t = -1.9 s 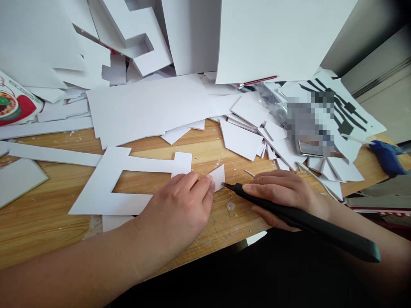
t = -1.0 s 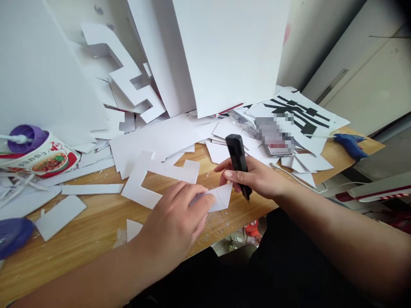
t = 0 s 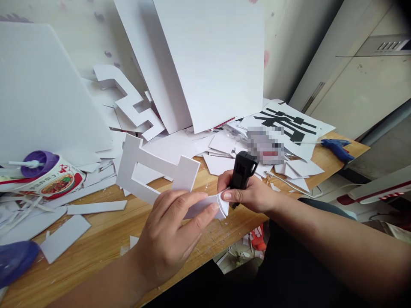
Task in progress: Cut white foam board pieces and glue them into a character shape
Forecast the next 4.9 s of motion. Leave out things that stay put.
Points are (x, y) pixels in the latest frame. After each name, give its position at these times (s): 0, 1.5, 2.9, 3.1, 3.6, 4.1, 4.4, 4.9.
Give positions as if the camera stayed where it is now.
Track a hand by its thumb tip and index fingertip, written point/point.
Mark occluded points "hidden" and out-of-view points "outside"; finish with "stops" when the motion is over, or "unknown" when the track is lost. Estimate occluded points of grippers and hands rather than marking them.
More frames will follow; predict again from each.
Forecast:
black utility knife: (241, 176) (247, 170) (263, 153) (265, 162) (245, 199) (223, 197) (216, 203) (214, 203)
white foam character cutout with rectangular hole: (161, 177) (159, 173) (150, 157) (157, 161) (157, 163) (169, 165) (171, 166) (180, 169)
small pointed foam offcut: (223, 204) (228, 197) (276, 189) stops
left hand: (198, 214)/(216, 209) (188, 205)/(207, 196) (196, 177)/(195, 188) (191, 178)/(190, 185) (188, 175)/(182, 184) (192, 182)/(186, 205) (192, 187)/(188, 215) (190, 194)/(181, 233)
right hand: (221, 201)/(221, 195) (223, 191)/(225, 187) (243, 158)/(237, 157) (247, 163)/(235, 153) (235, 190)/(226, 173) (211, 207)/(218, 200) (214, 206)/(213, 203) (206, 199)/(207, 201)

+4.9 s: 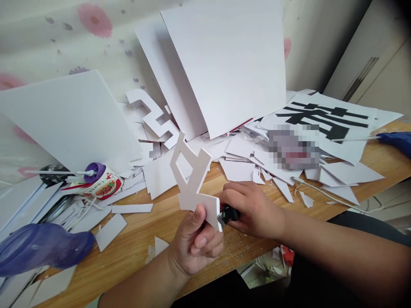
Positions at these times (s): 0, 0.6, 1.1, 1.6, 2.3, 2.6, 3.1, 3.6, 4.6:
black utility knife: (229, 214) (230, 220) (231, 217) (239, 186) (244, 203) (243, 204) (263, 193) (252, 193) (262, 195)
white foam character cutout with rectangular hole: (194, 178) (197, 179) (198, 180) (202, 178) (194, 168) (195, 166) (208, 173) (214, 179) (214, 176)
left hand: (203, 205)/(196, 242) (205, 214)/(199, 244) (209, 217)/(203, 243) (212, 216)/(212, 233) (220, 212)/(220, 223) (204, 196)/(209, 191) (208, 200)/(209, 198) (188, 178)/(193, 178) (186, 176)/(188, 185)
right hand: (220, 209)/(221, 210) (221, 215)/(223, 217) (222, 206)/(224, 212) (229, 190)/(231, 192) (226, 213)/(232, 214) (224, 213)/(230, 213) (240, 182)/(242, 181) (234, 203)/(243, 202) (238, 198)/(245, 198)

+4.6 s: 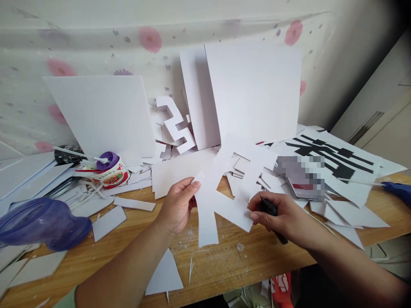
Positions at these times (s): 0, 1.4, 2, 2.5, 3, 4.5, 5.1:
black utility knife: (272, 216) (272, 215) (309, 205) (301, 201) hidden (245, 226) (244, 226)
white foam character cutout with rectangular hole: (228, 188) (220, 238) (252, 201) (246, 196) hidden (198, 247) (198, 248)
long white foam board sheet: (186, 171) (189, 174) (190, 172) (190, 172) (190, 172) hidden (197, 171)
curved triangular foam piece: (165, 275) (165, 275) (137, 246) (103, 258) (114, 257) (105, 251) (105, 251)
left hand: (203, 182)/(201, 191) (161, 189)/(158, 183) (155, 278)/(162, 277) outside/(246, 263) (139, 220)/(137, 203) unknown
right hand: (248, 214)/(253, 216) (248, 209)/(246, 195) (283, 189)/(277, 175) (280, 179)/(277, 170) unknown

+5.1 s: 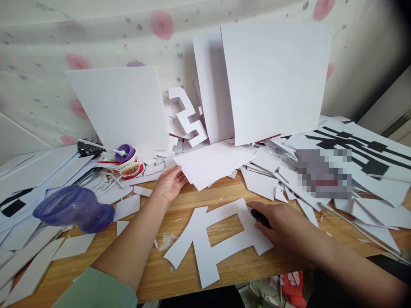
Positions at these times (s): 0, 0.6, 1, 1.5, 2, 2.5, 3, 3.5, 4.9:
black utility knife: (261, 219) (296, 213) (307, 207) (305, 205) (277, 212) (279, 210) (281, 209) (285, 212) (301, 202)
long white foam board sheet: (212, 163) (218, 167) (226, 172) (235, 166) (241, 165) (238, 171) (243, 165) (229, 158) (168, 226)
right hand: (259, 220)/(246, 207) (270, 189)/(265, 176) (291, 178)/(296, 176) (305, 169)/(313, 172) (271, 183)/(277, 191) (272, 185)/(279, 195) (274, 188)/(281, 197) (273, 182)/(271, 185) (286, 181)/(284, 172)

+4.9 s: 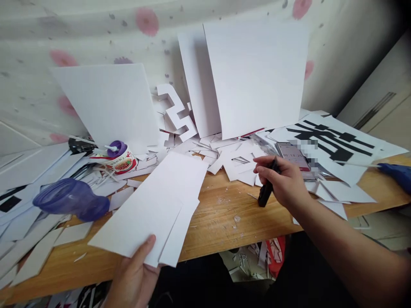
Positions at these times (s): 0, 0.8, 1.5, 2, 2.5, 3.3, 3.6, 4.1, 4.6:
black utility knife: (268, 184) (246, 197) (231, 203) (236, 212) (232, 220) (231, 228) (234, 230) (238, 230) (234, 207)
long white foam board sheet: (157, 210) (189, 223) (183, 231) stops
left hand: (159, 234)/(143, 213) (165, 268)/(168, 276) (196, 204)/(206, 198) stops
right hand: (257, 167)/(256, 160) (244, 190)/(233, 176) (220, 207)/(216, 199) (209, 211)/(207, 204) (206, 214)/(201, 208) (209, 218)/(200, 212) (211, 221)/(202, 215) (215, 222)/(204, 217) (219, 208)/(213, 200)

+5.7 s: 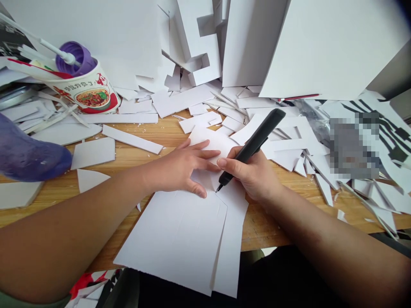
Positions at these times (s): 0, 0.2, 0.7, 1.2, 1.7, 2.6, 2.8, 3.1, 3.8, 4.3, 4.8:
black utility knife: (251, 148) (250, 149) (249, 147) (245, 147) (251, 143) (245, 148) (245, 146) (244, 144) (253, 134) (255, 134) (304, 158)
right hand: (215, 161)/(229, 170) (215, 162)/(227, 169) (214, 161)/(222, 167) (211, 166)/(228, 171) (218, 159)/(232, 166) (213, 170)/(225, 171) (215, 167)/(224, 168) (215, 168)/(227, 168) (226, 151)/(238, 155) (227, 149)/(238, 154) (262, 160)/(268, 160)

